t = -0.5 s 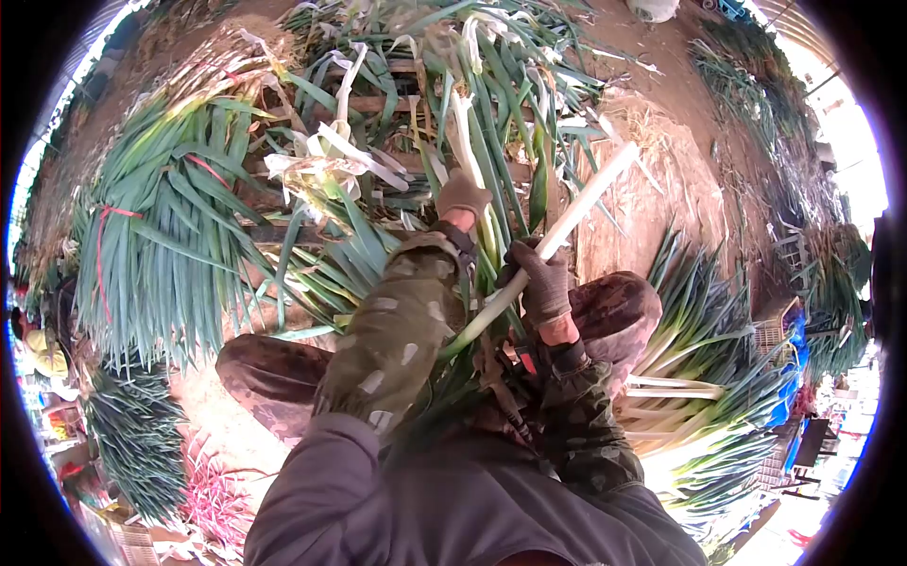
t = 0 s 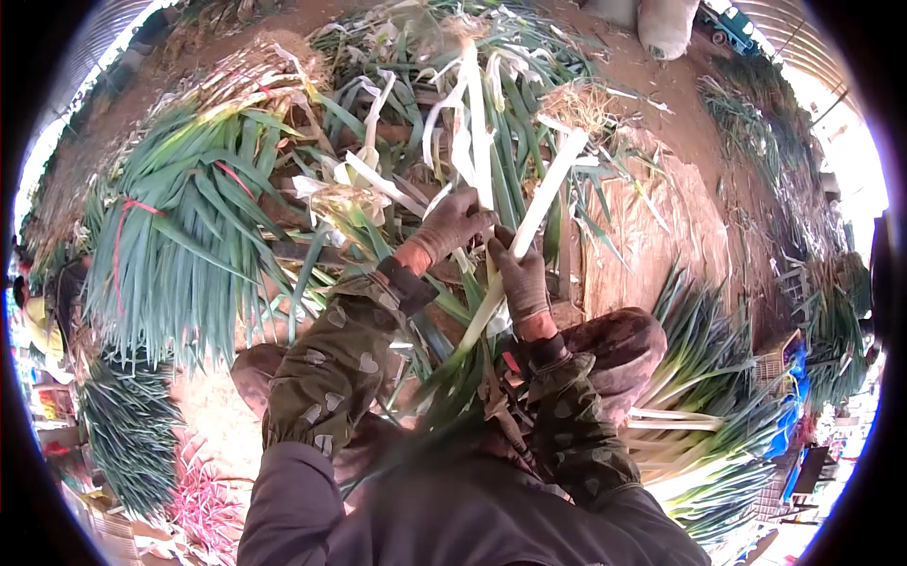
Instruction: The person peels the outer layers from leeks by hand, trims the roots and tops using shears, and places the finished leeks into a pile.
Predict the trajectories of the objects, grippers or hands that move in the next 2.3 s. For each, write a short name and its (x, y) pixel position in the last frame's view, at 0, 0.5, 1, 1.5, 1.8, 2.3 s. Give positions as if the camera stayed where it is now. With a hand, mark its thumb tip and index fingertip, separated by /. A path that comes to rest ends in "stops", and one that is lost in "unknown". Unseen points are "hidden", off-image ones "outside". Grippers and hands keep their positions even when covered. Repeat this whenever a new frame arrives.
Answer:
peeled leek with white stalk and bushy roots: (517, 250) (510, 250) (569, 304) (610, 307) (659, 300) (523, 239)
long leek with white stalk: (485, 191) (478, 211) (566, 261) (631, 261) (691, 261) (502, 202)
slender leek with pale green stalk: hidden hidden (498, 249) (498, 244) (489, 245) (459, 235)
left hand: (496, 215)/(490, 210) (466, 42)/(483, 65) (333, 78)/(325, 76) (504, 215)/(488, 216) (496, 220)/(490, 218) (485, 157)/(476, 162)
right hand: (492, 240)/(495, 231) (477, 261)/(474, 265) (549, 289)/(547, 283) (598, 287)/(594, 277) (664, 261)/(655, 252) (492, 236)/(491, 227)

